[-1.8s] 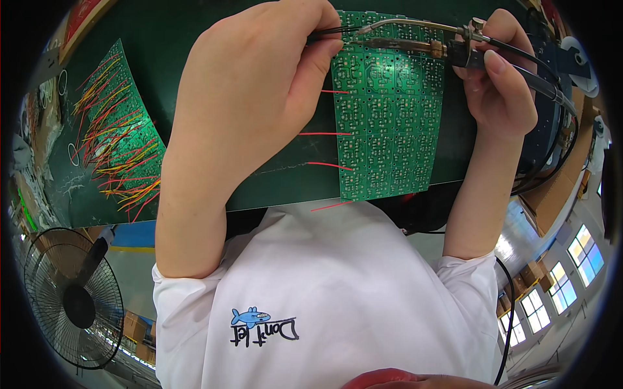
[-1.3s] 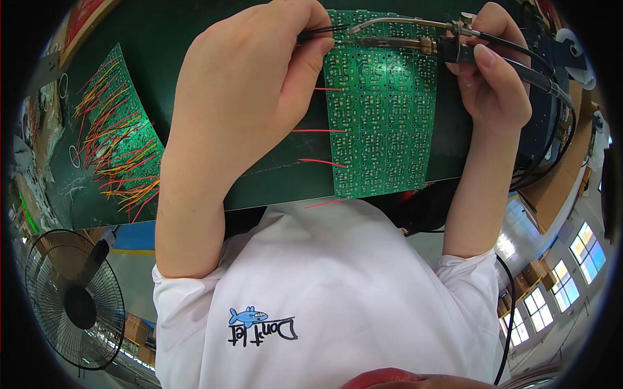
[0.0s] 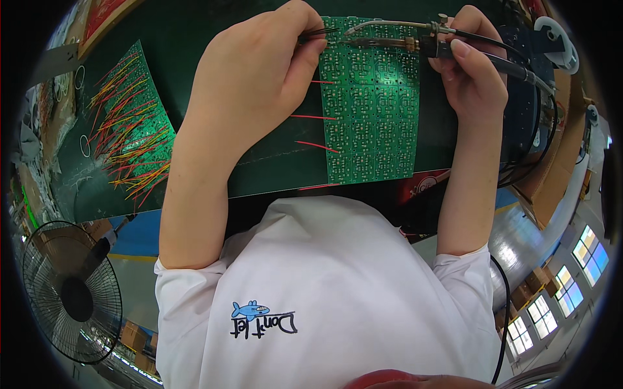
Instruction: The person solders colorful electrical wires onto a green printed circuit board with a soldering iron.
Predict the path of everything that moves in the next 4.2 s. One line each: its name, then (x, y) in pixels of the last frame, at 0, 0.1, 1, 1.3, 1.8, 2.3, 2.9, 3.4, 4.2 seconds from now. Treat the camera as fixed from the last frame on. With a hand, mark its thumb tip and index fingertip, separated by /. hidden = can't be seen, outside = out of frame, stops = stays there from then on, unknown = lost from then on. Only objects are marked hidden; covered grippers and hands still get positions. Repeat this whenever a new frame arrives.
soldering iron with solder feed tube: (434, 47) (431, 45) (435, 47) (431, 44) (436, 45) (441, 44) (447, 43) (451, 42) (450, 88)
bunch of black wires: (313, 34) (313, 33) (314, 35) (314, 36) (317, 35) (318, 34) (318, 33) (316, 50) (313, 79)
right hand: (466, 45)/(467, 45) (460, 40)/(463, 41) (462, 48)/(456, 41) (459, 40)/(467, 40) (465, 44)/(471, 42) (467, 40)/(472, 41) (477, 46)/(465, 39) (480, 39)/(480, 42) (477, 90)/(476, 80)

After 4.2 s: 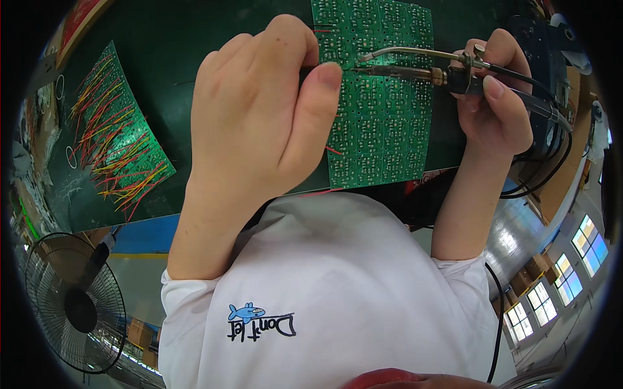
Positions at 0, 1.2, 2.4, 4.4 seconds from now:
soldering iron with solder feed tube: (461, 80) (453, 83) (470, 76) (463, 107)
left hand: (317, 63)/(306, 64) (320, 56)/(304, 68) (249, 22)/(232, 32) unknown
right hand: (493, 84)/(489, 72) (483, 95)/(485, 74) (504, 89)/(502, 79) (493, 124)/(493, 98)

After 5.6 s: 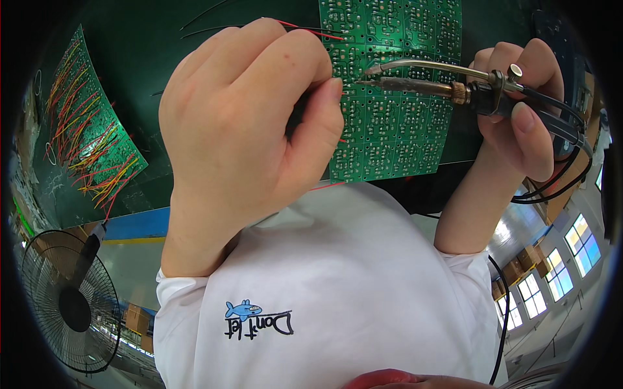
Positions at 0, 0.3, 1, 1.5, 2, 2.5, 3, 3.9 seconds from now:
soldering iron with solder feed tube: (486, 98) (486, 96) (493, 88) (487, 84) (496, 80) (498, 75) (483, 137) (469, 149)
left hand: (315, 77)/(307, 84) (316, 79)/(308, 86) (73, 56)/(143, 41) (57, 178)/(104, 193) (304, 202)/(300, 154) (313, 141)/(307, 140) (316, 142)/(323, 140) (320, 135)/(331, 136)
right hand: (522, 125)/(518, 93) (525, 123)/(520, 93) (532, 110)/(523, 83) (525, 113)/(508, 77) (539, 101)/(528, 83) (534, 102)/(519, 80) (517, 161)/(513, 132) (498, 177)/(509, 141)

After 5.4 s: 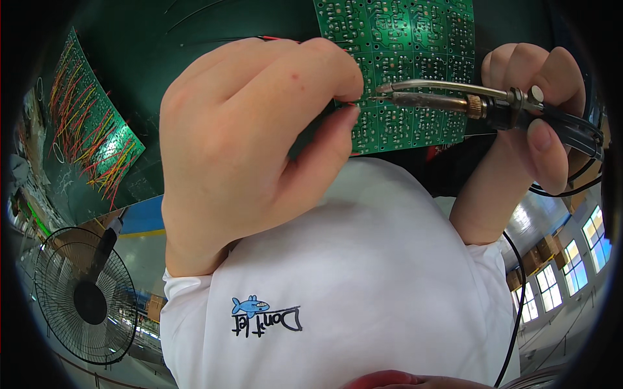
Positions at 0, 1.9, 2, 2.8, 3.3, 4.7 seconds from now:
soldering iron with solder feed tube: (500, 111) (513, 102) (513, 100) (506, 111) (497, 109) (512, 92)
left hand: (326, 106)/(338, 92) (316, 87)/(318, 67) (309, 81)/(316, 56) (333, 89)/(335, 89) (308, 85)/(308, 87) (285, 260)/(282, 247)
right hand: (537, 144)/(542, 102) (552, 137)/(551, 101) (553, 136)/(551, 102) (544, 147)/(544, 106) (536, 148)/(538, 104) (554, 133)/(553, 90)

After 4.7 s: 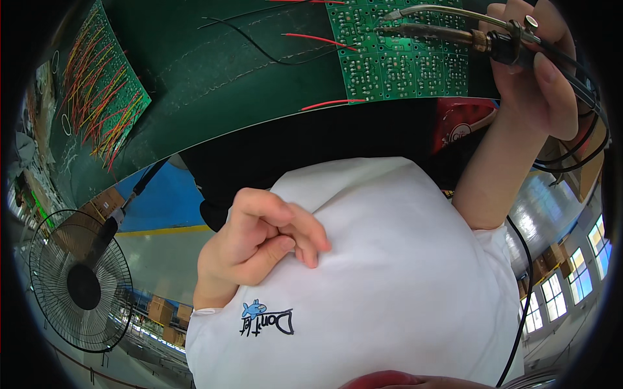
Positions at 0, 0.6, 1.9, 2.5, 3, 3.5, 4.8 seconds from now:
soldering iron with solder feed tube: (502, 47) (507, 45) (509, 93) (498, 94) (493, 91) (507, 91) (507, 46)
left hand: (287, 240)/(283, 215) (335, 138)/(381, 136) (347, 72)/(335, 72) (349, 76)/(318, 89) (348, 76)/(321, 88) (351, 80)/(325, 96) (282, 7)/outside
right hand: (547, 76)/(539, 42) (547, 68)/(544, 47) (542, 115)/(541, 81) (529, 117)/(533, 83) (521, 116)/(531, 82) (534, 117)/(536, 78) (524, 51)/(527, 56)

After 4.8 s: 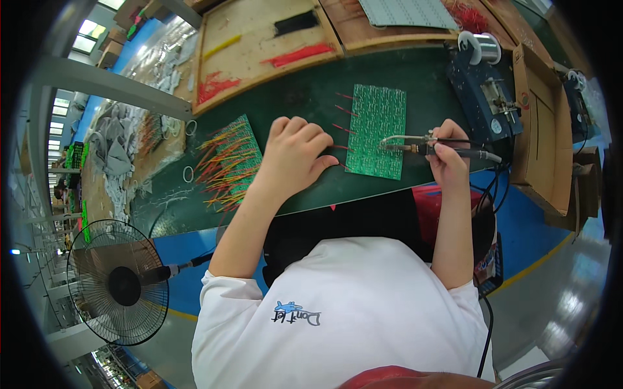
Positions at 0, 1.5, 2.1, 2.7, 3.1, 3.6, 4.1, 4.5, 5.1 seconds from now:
soldering iron with solder feed tube: (428, 149) (432, 145) (432, 147) (408, 178) (402, 177) stops
bunch of yellow wires: (222, 46) (222, 44) (335, 142) (321, 125) (319, 123) (320, 127) stops
left hand: (331, 157)/(328, 141) (206, 37)/(207, 36) (329, 161)/(323, 162) (324, 145)/(308, 157) (321, 143)/(305, 157) stops
right hand: (436, 146)/(443, 147) (446, 143)/(451, 143) (448, 148)/(449, 144) (419, 176)/(428, 168) (410, 175)/(425, 172) (404, 177)/(419, 171) (406, 179)/(420, 171) stops

